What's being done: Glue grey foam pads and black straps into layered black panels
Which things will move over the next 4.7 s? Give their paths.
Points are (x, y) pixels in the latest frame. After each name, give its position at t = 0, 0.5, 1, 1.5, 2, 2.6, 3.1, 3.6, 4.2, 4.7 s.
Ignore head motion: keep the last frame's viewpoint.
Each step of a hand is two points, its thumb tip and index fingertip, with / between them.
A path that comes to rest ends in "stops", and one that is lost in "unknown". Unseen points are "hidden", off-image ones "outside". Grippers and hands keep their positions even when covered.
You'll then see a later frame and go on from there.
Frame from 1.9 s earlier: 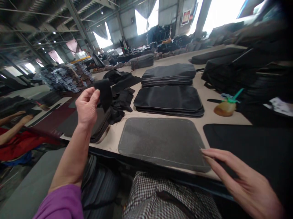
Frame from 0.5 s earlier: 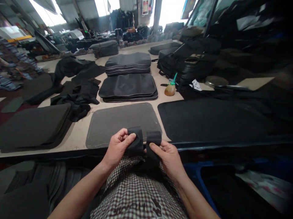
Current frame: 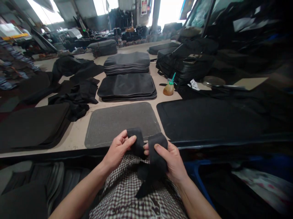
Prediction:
black strap: (136, 140) (147, 142) (144, 137) (139, 122) (139, 122) (138, 122) (137, 121) (134, 119) stops
black strap: hidden hidden hidden hidden hidden hidden hidden hidden (109, 134) (103, 131)
bunch of black straps: (156, 161) (163, 164) (165, 157) (152, 139) (151, 140) (147, 139) (144, 136) (146, 152) (116, 136) (118, 138)
left hand: (136, 136)/(138, 134) (146, 133)/(146, 131) (135, 113)/(132, 116) (136, 103)/(134, 104) (136, 105)/(134, 104) (138, 107)/(135, 106) (137, 110)/(135, 108) (130, 118)/(137, 121) (110, 129)/(109, 130) (95, 113)/(94, 116)
right hand: (154, 145)/(151, 143) (153, 158)/(154, 140) (155, 146)/(153, 145) (146, 128)/(148, 127) (145, 128)/(146, 127) (143, 134)/(144, 131) (140, 134)/(142, 134) (138, 133)/(133, 136) (111, 127)/(110, 121) (114, 134)/(114, 131)

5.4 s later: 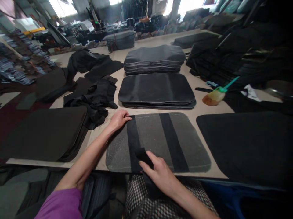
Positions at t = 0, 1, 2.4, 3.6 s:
bunch of black straps: (146, 167) (146, 166) (154, 175) (154, 176)
left hand: (131, 118)/(127, 118) (132, 123)/(130, 121) (123, 116)/(125, 114) (124, 119)/(126, 114)
right hand: (140, 161)/(138, 159) (134, 165)/(134, 163) (133, 142)/(132, 141) (134, 143)/(132, 141)

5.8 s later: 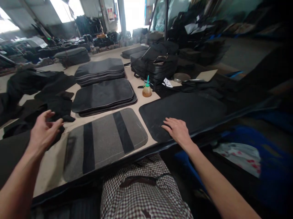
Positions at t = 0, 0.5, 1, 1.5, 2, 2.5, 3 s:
black printed fabric panel: (181, 114) (183, 112) (164, 124) (167, 130) (134, 130) (106, 139) (104, 140)
left hand: (64, 120)/(52, 111) (145, 120)/(144, 117) (158, 124)/(154, 122) (148, 128)/(147, 127) (94, 134)/(94, 132) (73, 150)/(70, 148) (70, 149)/(66, 145)
right hand: (164, 125)/(164, 123) (175, 119)/(172, 121) (194, 112)/(195, 109) (202, 123)/(211, 123) (169, 116)/(168, 109) (137, 122)/(137, 118) (139, 124)/(139, 118)

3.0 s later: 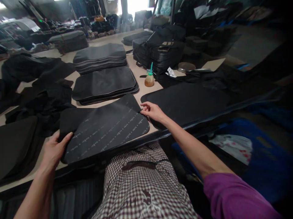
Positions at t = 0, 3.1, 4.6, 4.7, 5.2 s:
black printed fabric panel: (105, 129) (114, 125) (112, 127) (110, 126) (106, 125)
left hand: (73, 134)/(69, 131) (75, 137)/(72, 140) (89, 123)/(84, 115) (85, 125)/(78, 117) (100, 145)/(93, 131)

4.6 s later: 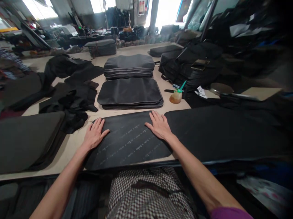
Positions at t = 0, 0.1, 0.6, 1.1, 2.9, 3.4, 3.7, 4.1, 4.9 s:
black printed fabric panel: (129, 139) (128, 137) (126, 137) (126, 138) (126, 140) (132, 139) (134, 139) (129, 139) (135, 103)
left hand: (107, 129)/(104, 119) (104, 130)/(99, 120) (117, 158)/(112, 141) (107, 169)/(109, 156) (96, 121)/(94, 121) (93, 122)/(91, 125) (92, 123)/(91, 124) (91, 122)/(90, 125) (95, 97)/(94, 99)
right hand: (146, 122)/(149, 113) (148, 122)/(153, 113) (139, 148)/(141, 133) (151, 154)/(146, 147) (153, 110)/(157, 115) (155, 114)/(156, 115) (157, 113)/(157, 116) (153, 117)/(156, 115) (165, 91)/(165, 91)

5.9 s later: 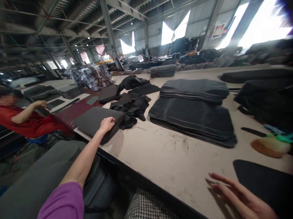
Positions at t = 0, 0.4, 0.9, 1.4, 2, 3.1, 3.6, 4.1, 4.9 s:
dark grey foam pad: (95, 120) (103, 130) (179, 167) (176, 164) (171, 163) stops
glue bottle with green nozzle: (271, 146) (271, 146) (271, 146) (271, 146) (277, 143) (141, 150) (143, 143) (152, 129) (225, 154)
left hand: (114, 123)/(115, 121) (131, 129)/(133, 125) (136, 134)/(134, 128) (144, 139)/(143, 129) (163, 165)/(171, 153) (162, 173)/(163, 157) (164, 175)/(163, 158) (163, 173)/(165, 158) (166, 175)/(169, 160)
right hand: (221, 186)/(212, 176) (212, 204)/(201, 189) (245, 198)/(245, 189) (232, 191)/(240, 182) (262, 141)/(288, 142) (138, 154)/(142, 142) (139, 142)/(145, 136) (148, 129)/(154, 125) (215, 153)/(227, 145)

